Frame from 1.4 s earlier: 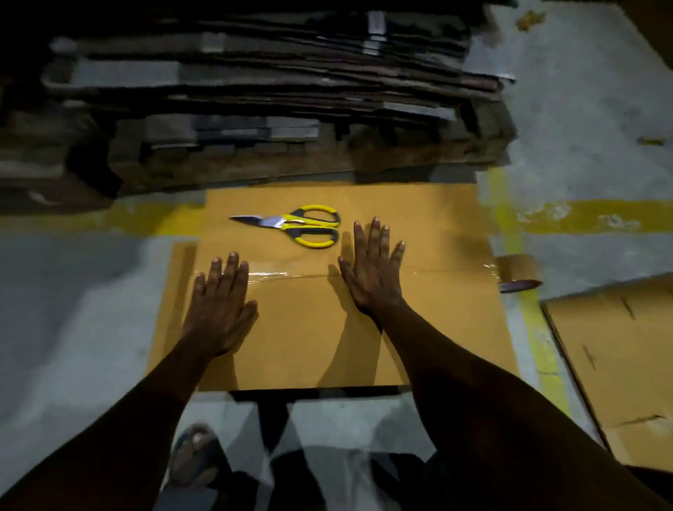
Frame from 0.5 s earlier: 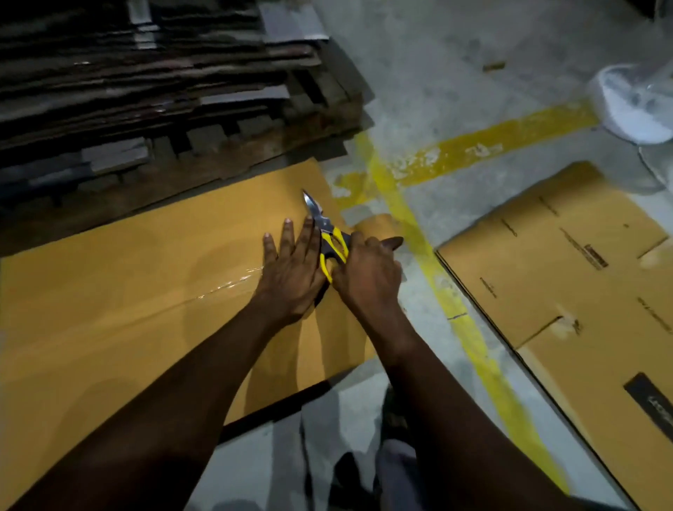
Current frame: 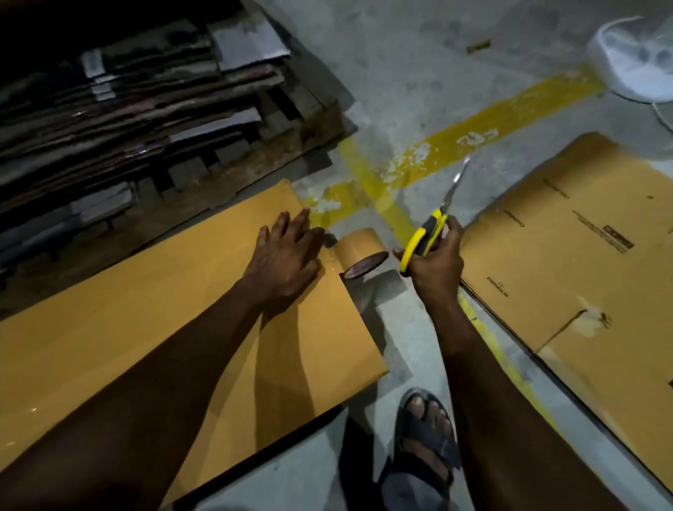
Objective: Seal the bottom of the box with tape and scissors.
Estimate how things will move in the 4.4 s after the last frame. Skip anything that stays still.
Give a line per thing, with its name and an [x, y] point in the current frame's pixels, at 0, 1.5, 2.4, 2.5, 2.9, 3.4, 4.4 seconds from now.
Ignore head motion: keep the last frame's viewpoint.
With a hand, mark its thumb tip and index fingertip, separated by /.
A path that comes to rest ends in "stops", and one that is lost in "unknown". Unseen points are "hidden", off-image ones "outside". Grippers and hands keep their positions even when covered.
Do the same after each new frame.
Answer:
yellow-handled scissors: [434, 221] [433, 218] [428, 286] [409, 297] [396, 317] [383, 301] [392, 295]
roll of brown tape: [361, 253] [389, 242] [367, 251] [367, 251] [367, 251] [367, 251] [365, 231]
left hand: [317, 258]/[318, 229] [347, 221]/[362, 210] [356, 205]/[362, 219] [355, 200]/[365, 215] [356, 194]/[363, 206] [354, 191]/[361, 201] [370, 192]/[381, 223]
right hand: [395, 252]/[440, 220] [424, 226]/[445, 214] [396, 301]/[412, 283] [385, 317]/[394, 296] [379, 345]/[385, 322] [366, 320]/[373, 305] [379, 310]/[381, 306]

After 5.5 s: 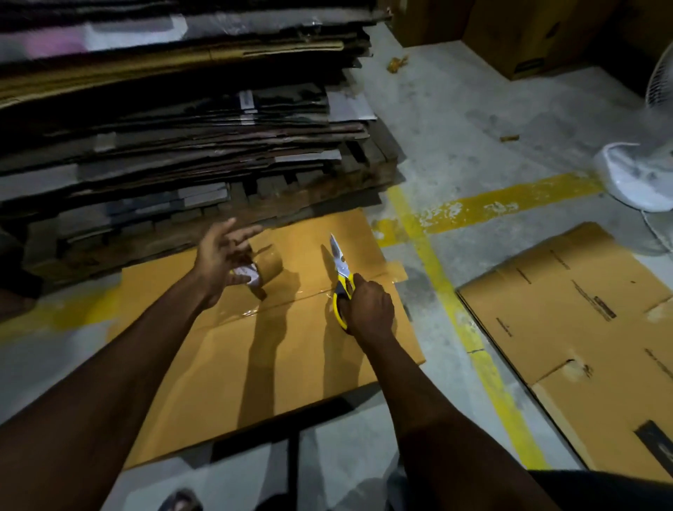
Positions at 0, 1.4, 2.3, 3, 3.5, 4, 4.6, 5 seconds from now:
yellow-handled scissors: [344, 281] [441, 259] stops
roll of brown tape: [261, 268] [48, 351] [94, 357] [119, 371] [217, 300] [200, 294] [195, 271] [164, 280]
brown cardboard box: [268, 321] [264, 328] [274, 319] [294, 339] [361, 306] [346, 288] [363, 284] [363, 284]
left hand: [231, 221]/[264, 228] [60, 306]/[76, 322] [151, 326]/[119, 336] [187, 349]/[141, 338] [271, 296]/[229, 272] [254, 292]/[206, 268] [198, 262]/[179, 243] [115, 257]/[119, 226]
right hand: [343, 292]/[354, 289] [364, 283]/[390, 274] [372, 261]/[400, 250] [379, 287]/[420, 273] [462, 271]/[491, 267] [431, 253]/[455, 242] [269, 284]/[284, 248] [181, 265]/[178, 250]

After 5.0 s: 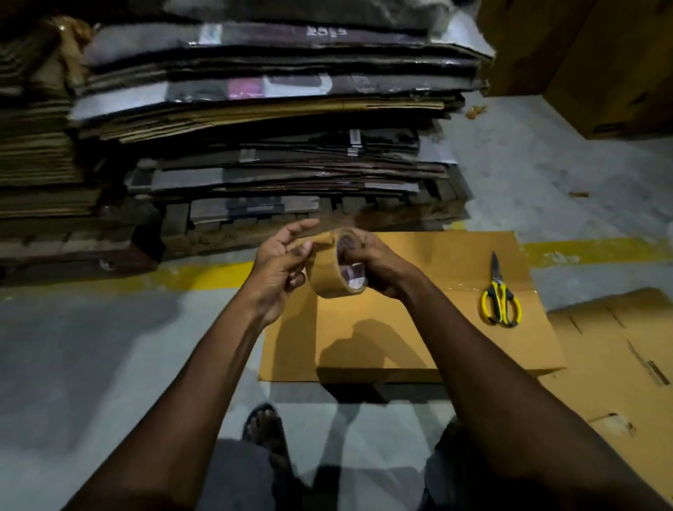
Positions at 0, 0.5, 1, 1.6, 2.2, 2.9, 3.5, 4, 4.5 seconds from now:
roll of brown tape: [338, 263] [324, 274] [334, 248] [323, 253] [319, 258] [315, 286] [310, 314] [308, 316] [301, 334]
left hand: [311, 244]/[318, 226] [294, 284]/[288, 287] [310, 238]/[309, 232] [327, 216]/[330, 215] [327, 232]/[330, 234] [330, 237]/[330, 236] [314, 245]/[311, 242] [316, 333]/[308, 323] [299, 333]/[295, 343]
right hand: [335, 256]/[328, 246] [331, 263]/[317, 246] [330, 248]/[341, 225] [319, 241]/[322, 244] [318, 249]/[319, 251] [310, 279]/[314, 287] [303, 303]/[313, 319] [323, 328]/[333, 317] [335, 367]/[331, 332]

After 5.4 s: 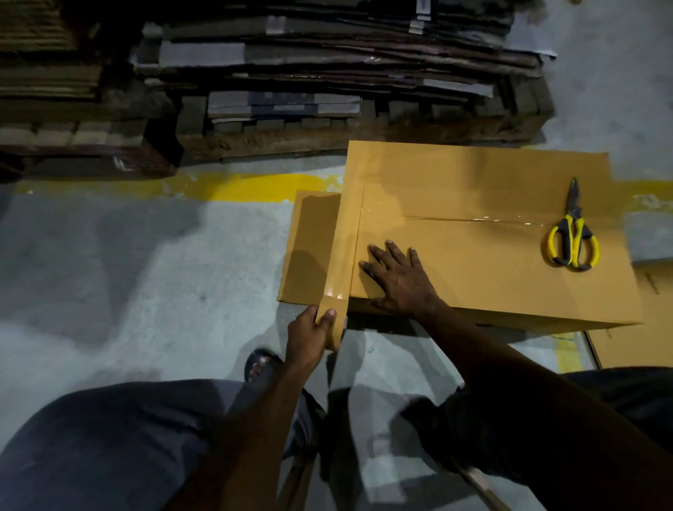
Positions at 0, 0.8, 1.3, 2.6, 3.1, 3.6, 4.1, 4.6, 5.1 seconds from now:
yellow-handled scissors: [573, 227] [573, 227] [573, 227] [463, 259] [413, 325] [404, 321] [383, 323] [379, 324] [390, 338]
roll of brown tape: [331, 325] [339, 325] [336, 360] [333, 361] [329, 365] [329, 367] [328, 367] [328, 367] [310, 371]
left hand: [330, 309]/[331, 319] [341, 320]/[341, 319] [343, 338]/[322, 325] [329, 337]/[342, 320] [326, 339]/[342, 325] [325, 337]/[341, 325] [324, 336]/[341, 325] [323, 335]/[340, 324] [330, 350]/[323, 347]
right hand: [369, 301]/[363, 258] [359, 305]/[354, 264] [364, 303]/[344, 274] [463, 266]/[483, 248] [416, 348]/[412, 329] [401, 338]/[406, 326] [378, 337]/[386, 330] [378, 341]/[381, 327] [395, 362]/[392, 338]

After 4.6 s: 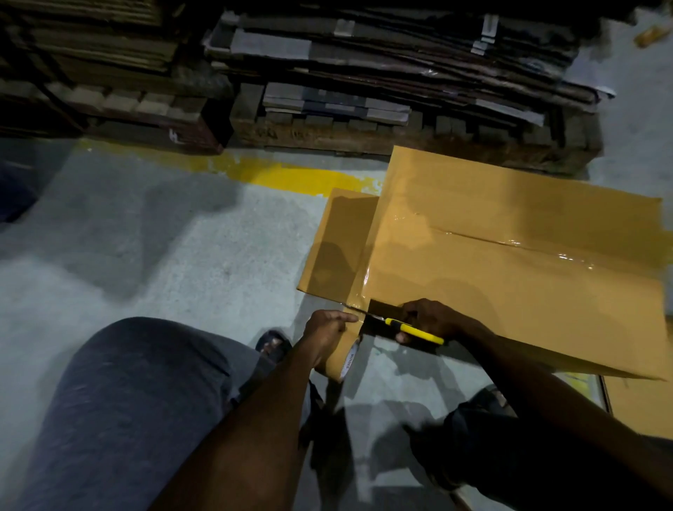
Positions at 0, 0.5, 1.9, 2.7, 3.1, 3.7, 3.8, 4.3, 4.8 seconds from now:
yellow-handled scissors: [396, 325] [405, 340] [442, 249] stops
roll of brown tape: [340, 356] [323, 357] [321, 208] [322, 175] [322, 176] [327, 177] [328, 177] [325, 180] [315, 183]
left hand: [340, 326]/[358, 318] [345, 340]/[338, 337] [314, 179]/[334, 163] [304, 163]/[321, 139] [305, 167]/[324, 142] [312, 168]/[330, 140] [313, 168]/[330, 139] [310, 165]/[326, 139] [303, 167]/[318, 138]
right hand: [393, 340]/[397, 328] [406, 364]/[407, 340] [359, 297]/[373, 268] [399, 154]/[407, 157] [395, 159]/[410, 146] [394, 163]/[400, 160] [391, 162]/[399, 163] [379, 185]/[385, 188] [372, 244]/[380, 243]

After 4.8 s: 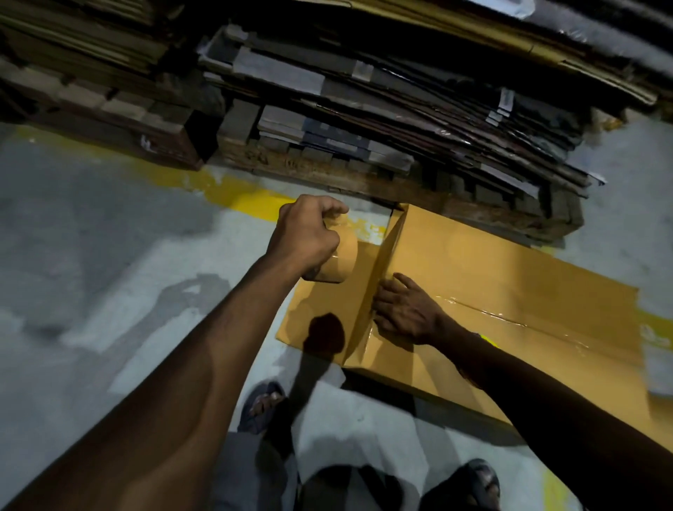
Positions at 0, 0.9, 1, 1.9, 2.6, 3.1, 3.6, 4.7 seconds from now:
yellow-handled scissors: [486, 340] [486, 340] [486, 340] [486, 340] [486, 340] [496, 341] [644, 371] [472, 315]
roll of brown tape: [332, 252] [336, 254] [338, 255] [341, 242] [368, 245] [448, 284] [520, 330] [559, 313]
left hand: [321, 234]/[341, 201] [326, 236]/[350, 205] [326, 237]/[351, 206] [328, 229]/[346, 195] [353, 228]/[372, 202] [448, 271]/[472, 239] [515, 315]/[542, 290] [575, 286]/[576, 265]
right hand: [376, 312]/[382, 308] [349, 360]/[356, 357] [351, 357]/[353, 346] [399, 233]/[414, 212] [394, 209]/[405, 217] [472, 337]/[480, 327] [618, 351]/[624, 356] [581, 305]/[570, 307]

